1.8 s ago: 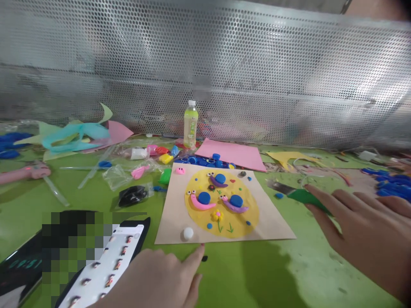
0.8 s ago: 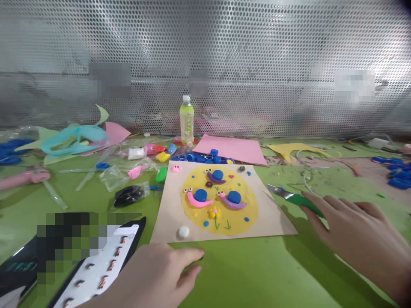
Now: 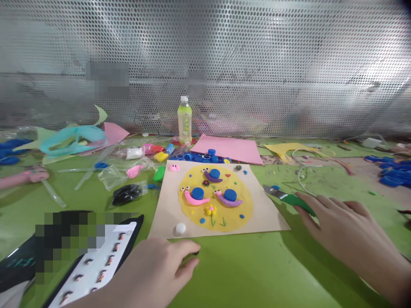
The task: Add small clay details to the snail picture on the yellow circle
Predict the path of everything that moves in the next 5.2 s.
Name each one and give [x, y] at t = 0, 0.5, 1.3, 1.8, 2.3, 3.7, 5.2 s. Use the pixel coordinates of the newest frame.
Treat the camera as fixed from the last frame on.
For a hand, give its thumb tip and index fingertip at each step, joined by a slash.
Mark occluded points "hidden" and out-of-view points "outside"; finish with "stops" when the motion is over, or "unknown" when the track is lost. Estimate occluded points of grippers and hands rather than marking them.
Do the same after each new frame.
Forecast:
green utility knife: [293, 200] [294, 201] [295, 201] [303, 207] stops
small black clay piece: [196, 253] hidden hidden [206, 237] [198, 202] [205, 198] [205, 204]
left hand: [188, 257]/[194, 259] [190, 252]/[191, 260] [190, 254]/[194, 260] [204, 233]/[198, 240] unknown
right hand: [304, 206]/[299, 195] [304, 205]/[300, 196] [300, 206]/[298, 192] [257, 233]/[248, 211] [173, 207]/[173, 210] [171, 195]/[180, 197] [185, 204]/[181, 199]

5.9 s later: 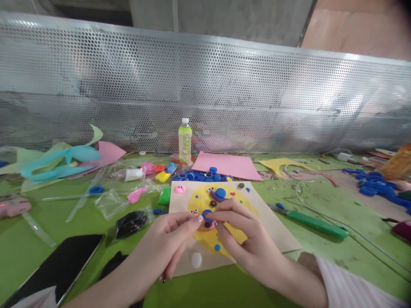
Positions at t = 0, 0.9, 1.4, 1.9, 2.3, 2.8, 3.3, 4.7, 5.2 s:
small black clay piece: [207, 225] [207, 227] [210, 223] [209, 226] [212, 213] [209, 218] [207, 220] [208, 218] [206, 216]
left hand: [201, 216]/[206, 228] [207, 229]/[205, 230] [195, 225]/[191, 237] [169, 241]/[151, 272] [214, 208]/[219, 213] [210, 214]/[213, 223] [209, 216]/[213, 222] [208, 215]/[206, 224] [206, 214]/[202, 222]
right hand: [219, 225]/[205, 223] [216, 232]/[203, 227] [217, 224]/[212, 228] [216, 226]/[211, 231] [216, 216]/[215, 219] [213, 224]/[207, 221] [212, 222]/[205, 223] [213, 220]/[208, 225] [212, 220]/[206, 220]

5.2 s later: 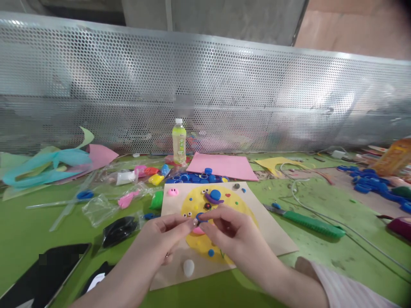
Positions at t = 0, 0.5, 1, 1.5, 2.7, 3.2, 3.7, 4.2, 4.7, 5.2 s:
small black clay piece: [198, 222] [198, 223] [200, 225] [199, 226] [199, 228] stops
left hand: [197, 220]/[195, 228] [196, 216]/[194, 225] [197, 225]/[199, 228] [197, 221]/[198, 226] [198, 222]/[196, 226] [200, 225]/[199, 231] [198, 224]/[197, 231] [198, 221]/[195, 233] [195, 225]/[193, 234] [196, 228]/[193, 242]
right hand: [204, 226]/[198, 226] [203, 224]/[200, 229] [201, 227]/[198, 232] [200, 228]/[198, 233] [197, 235]/[197, 239] [198, 236]/[199, 244] stops

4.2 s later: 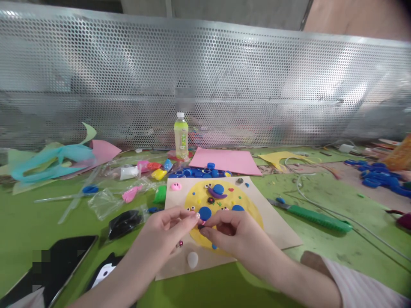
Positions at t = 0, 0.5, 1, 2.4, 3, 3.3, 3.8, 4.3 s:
left hand: [201, 215]/[199, 226] [198, 218]/[196, 228] [199, 221]/[197, 235] [203, 221]/[202, 227] [202, 217]/[199, 228] [201, 214]/[198, 229] unknown
right hand: [202, 232]/[202, 238] [202, 230]/[203, 237] [202, 229]/[203, 236] [202, 231]/[202, 244] [205, 232]/[201, 224] [211, 226]/[204, 224] [216, 228]/[209, 223] [211, 234]/[199, 232]

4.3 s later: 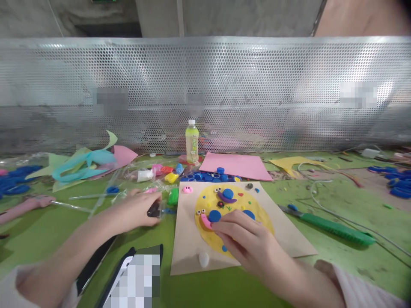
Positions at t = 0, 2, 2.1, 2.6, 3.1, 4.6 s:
left hand: [162, 219]/[159, 210] [154, 220]/[160, 214] [154, 222]/[160, 215] [152, 224]/[159, 210] [194, 220]/[201, 216] [204, 233]/[202, 244]
right hand: [222, 233]/[211, 231] [220, 224]/[227, 230] [221, 222]/[222, 224] [222, 211]/[233, 230] [213, 256]/[220, 251] unknown

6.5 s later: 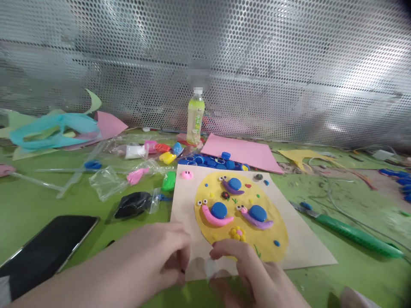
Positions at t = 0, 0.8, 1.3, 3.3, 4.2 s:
white clay disc: [210, 269] outside outside [195, 258] [196, 260]
left hand: [171, 274]/[180, 276] [198, 244]/[192, 251] [197, 232]/[195, 238] unknown
right hand: [228, 275]/[214, 254] outside/[231, 297] outside [203, 259]/[202, 253] [228, 270]/[200, 257]

